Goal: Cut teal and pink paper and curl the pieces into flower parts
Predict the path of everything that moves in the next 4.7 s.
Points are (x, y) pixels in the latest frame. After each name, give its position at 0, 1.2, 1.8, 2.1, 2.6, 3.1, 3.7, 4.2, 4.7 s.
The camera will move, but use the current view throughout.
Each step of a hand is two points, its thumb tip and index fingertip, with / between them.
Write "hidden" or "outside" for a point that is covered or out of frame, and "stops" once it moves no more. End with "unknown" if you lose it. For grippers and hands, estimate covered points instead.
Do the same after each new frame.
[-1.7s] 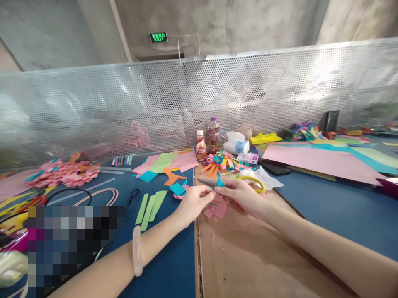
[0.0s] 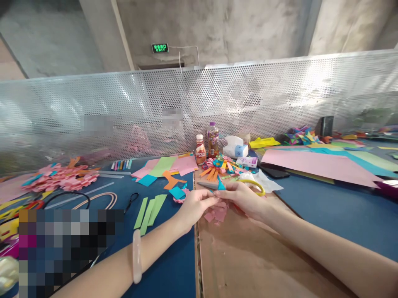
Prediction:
small teal paper piece: (221, 187) (220, 193) (218, 193) (216, 188) (215, 193) (215, 194) (216, 186) stops
left hand: (220, 198)/(223, 201) (221, 197)/(220, 202) (221, 195)/(219, 198) (217, 192)/(216, 195) (215, 194)/(215, 196) (214, 191)/(216, 195) (212, 189)/(212, 186) stops
right hand: (217, 193)/(219, 198) (218, 190)/(224, 197) (219, 186)/(219, 194) (218, 188)/(215, 192) (219, 194)/(212, 187) (221, 190)/(215, 191) (222, 184)/(219, 186) stops

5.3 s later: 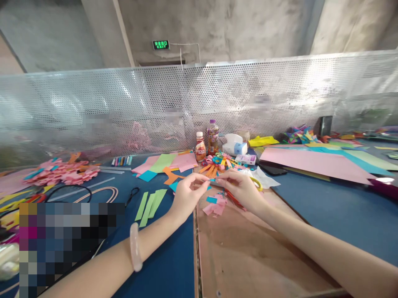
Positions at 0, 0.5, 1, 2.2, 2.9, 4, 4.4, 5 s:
small teal paper piece: (213, 181) (212, 182) (213, 184) (214, 186) (214, 187) (213, 192) stops
left hand: (208, 182)/(210, 183) (209, 182)/(209, 182) (209, 182)/(209, 183) (210, 182)/(210, 185) (210, 182)/(210, 185) (212, 186)/(214, 189) stops
right hand: (219, 180)/(215, 182) (216, 184)/(213, 185) (216, 184)/(215, 187) (216, 187)/(214, 189) (216, 184)/(211, 186) (215, 188)/(214, 195) (215, 189)/(214, 196) (215, 192)/(217, 197)

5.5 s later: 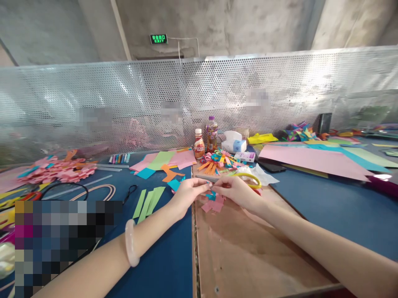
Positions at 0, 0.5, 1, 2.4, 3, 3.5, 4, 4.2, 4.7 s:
right hand: (213, 188)/(214, 193) (213, 187)/(215, 193) (213, 186)/(214, 192) (214, 187)/(216, 193) (214, 188)/(217, 193) (215, 185)/(216, 192) (215, 187)/(210, 180) (215, 186)/(208, 180) (215, 185)/(209, 186)

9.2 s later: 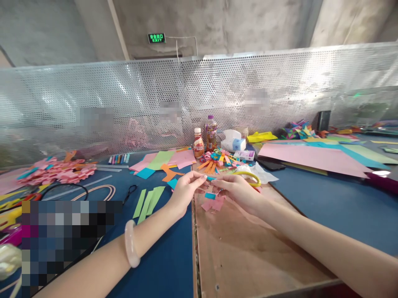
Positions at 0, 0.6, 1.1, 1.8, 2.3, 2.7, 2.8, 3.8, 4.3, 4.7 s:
left hand: (206, 177)/(206, 181) (207, 176)/(207, 180) (210, 180)/(210, 183) (210, 180)/(210, 183) (211, 181)/(210, 183) (213, 182)/(211, 184) (212, 182)/(211, 184) (211, 180)/(210, 182) (208, 176)/(212, 185) (211, 178)/(215, 186)

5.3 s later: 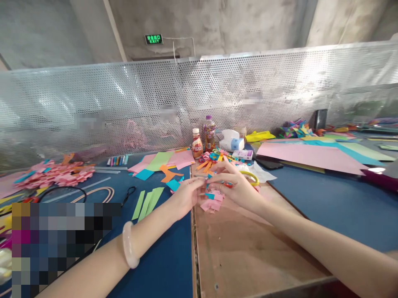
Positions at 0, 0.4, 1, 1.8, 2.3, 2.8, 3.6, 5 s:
right hand: (213, 182)/(208, 182) (210, 185)/(211, 194) (214, 183)/(215, 186) (214, 179)/(214, 181) (214, 180)/(213, 181) (216, 183)/(214, 182) (217, 183)/(214, 184) (216, 182)/(210, 180)

